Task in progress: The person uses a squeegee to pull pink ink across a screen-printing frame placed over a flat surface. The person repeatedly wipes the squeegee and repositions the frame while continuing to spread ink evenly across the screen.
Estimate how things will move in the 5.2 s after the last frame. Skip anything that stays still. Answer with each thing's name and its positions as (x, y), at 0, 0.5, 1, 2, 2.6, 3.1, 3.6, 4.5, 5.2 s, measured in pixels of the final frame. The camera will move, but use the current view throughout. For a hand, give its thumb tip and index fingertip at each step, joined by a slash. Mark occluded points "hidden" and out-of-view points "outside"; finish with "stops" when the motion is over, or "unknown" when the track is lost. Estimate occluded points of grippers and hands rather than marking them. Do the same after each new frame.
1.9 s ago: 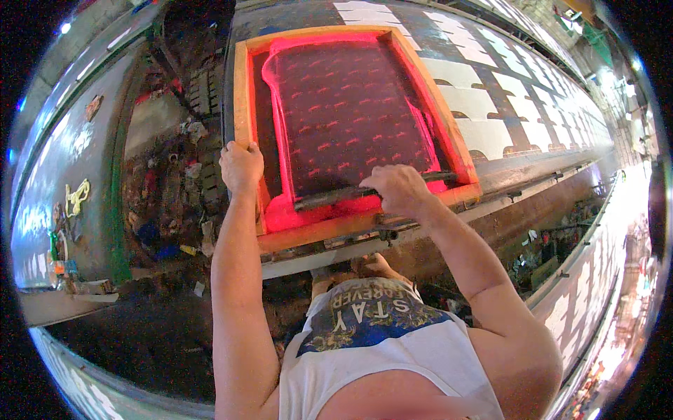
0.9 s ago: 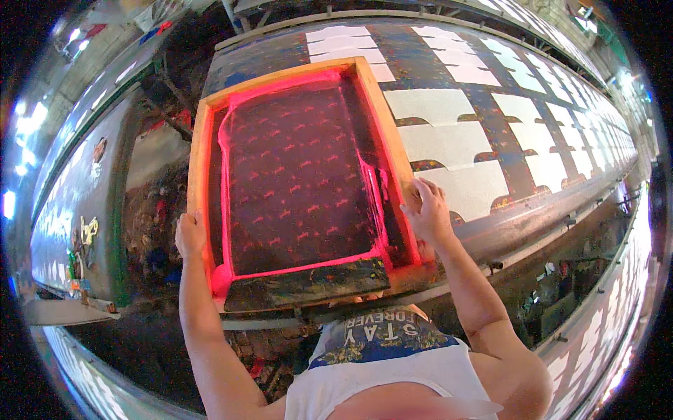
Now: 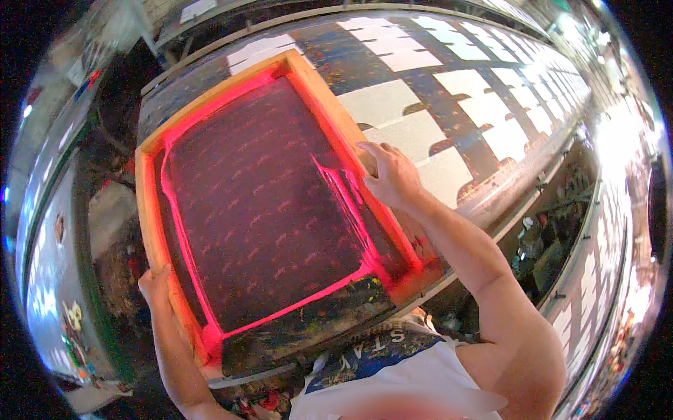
wooden screen-printing frame: (263, 199) (349, 158) (391, 140) (393, 152) (392, 156) (381, 157) (388, 155) (390, 153) (381, 156)
dark paint-stained squeegee: (308, 325) (308, 325) (308, 325) (459, 229) (427, 163) (357, 82) (383, 119) (447, 204) (357, 77)
left hand: (167, 267)/(163, 274) (227, 226)/(220, 233) (282, 203)/(270, 211) (308, 188)/(283, 187) (308, 191)/(281, 190) (302, 202)/(277, 205) (300, 196)/(284, 203) (301, 186)/(281, 190) (301, 202)/(279, 208)
right hand: (371, 174)/(361, 145) (444, 140)/(439, 119) (470, 135)/(468, 116) (469, 227)/(454, 223) (436, 162)/(416, 162) (363, 83)/(349, 79) (389, 120)/(376, 117) (454, 201)/(438, 199) (361, 79)/(350, 76)

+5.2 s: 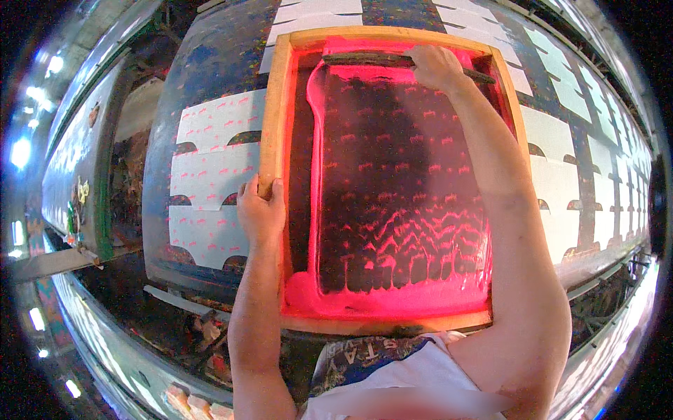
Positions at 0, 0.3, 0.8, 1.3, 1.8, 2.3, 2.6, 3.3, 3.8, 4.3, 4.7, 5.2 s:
wooden screen-printing frame: (394, 168) (400, 167) (404, 174) (405, 160) (415, 169) (405, 171) (415, 164) (518, 171) (547, 181) (551, 187) (535, 182) (543, 184)
dark paint-stained squeegee: (410, 63) (415, 97) (419, 245) (407, 302) (409, 309) (409, 309) (409, 309) (409, 309) (409, 309) (409, 309) (540, 274) (547, 264)
left hand: (277, 181)/(257, 176) (277, 177)/(259, 174) (282, 164)/(266, 158) (278, 157)/(261, 161) (262, 162)/(247, 172) (269, 178)/(246, 175) (263, 173)/(255, 175) (377, 165)/(364, 170) (446, 174)/(437, 176) (451, 179)/(438, 179) (467, 171)/(450, 168) (476, 167)/(455, 158)
right hand: (416, 67)/(406, 58) (420, 100)/(411, 91) (426, 252)/(413, 239) (395, 314)/(401, 291) (506, 247)/(520, 226) (510, 225)/(523, 197) (525, 225)/(536, 195) (575, 212)/(582, 196) (587, 220)/(594, 203) (586, 243)/(594, 227) (558, 288)/(555, 276) (550, 265)/(543, 257)

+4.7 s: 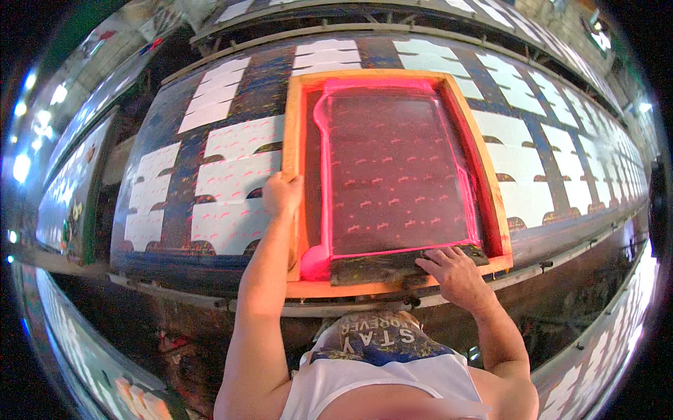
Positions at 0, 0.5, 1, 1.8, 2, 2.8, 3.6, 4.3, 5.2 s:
dark paint-stained squeegee: (410, 265) (413, 252) (397, 126) (389, 138) (399, 176) (409, 216) (384, 101) (408, 233) (417, 268)
left hand: (299, 176)/(287, 177) (303, 171)/(287, 169) (295, 178)/(277, 175) (291, 178)/(276, 175) (293, 173)/(279, 171) (294, 171)/(279, 169) (290, 181)/(276, 177) (295, 169)/(281, 167) (279, 171)/(265, 179)
right hand: (437, 276)/(420, 260) (427, 254)/(416, 246) (402, 127)/(393, 123) (393, 142)/(383, 135) (400, 185)/(391, 172) (420, 219)/(408, 215) (388, 104)/(376, 98) (414, 237)/(404, 226) (478, 216)/(483, 196)

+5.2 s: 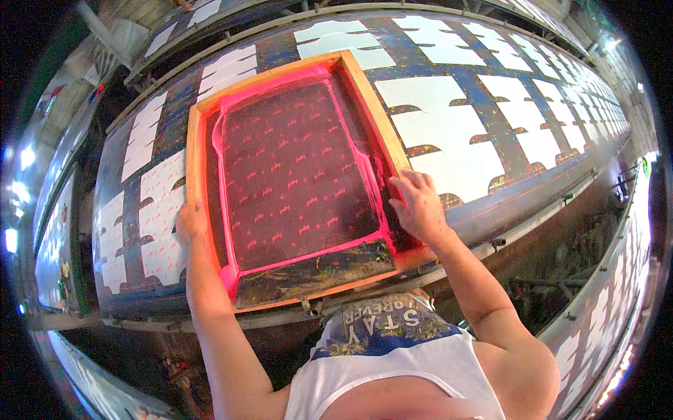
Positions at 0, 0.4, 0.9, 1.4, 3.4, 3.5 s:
wooden screen-printing frame: (297, 170) (294, 173) (300, 167) (364, 141) (434, 139) (435, 138)
dark paint-stained squeegee: (316, 275) (316, 275) (316, 275) (316, 275) (481, 209) (484, 207)
left hand: (198, 198)/(191, 208) (204, 207)/(192, 213) (201, 208)/(197, 210) (244, 177)/(238, 180) (350, 169)/(326, 159) (355, 168)/(329, 157)
right hand: (392, 202)/(393, 179) (398, 176)/(406, 147) (405, 159)/(402, 136) (464, 135)/(462, 118) (482, 234)/(472, 203) (484, 221)/(474, 203)

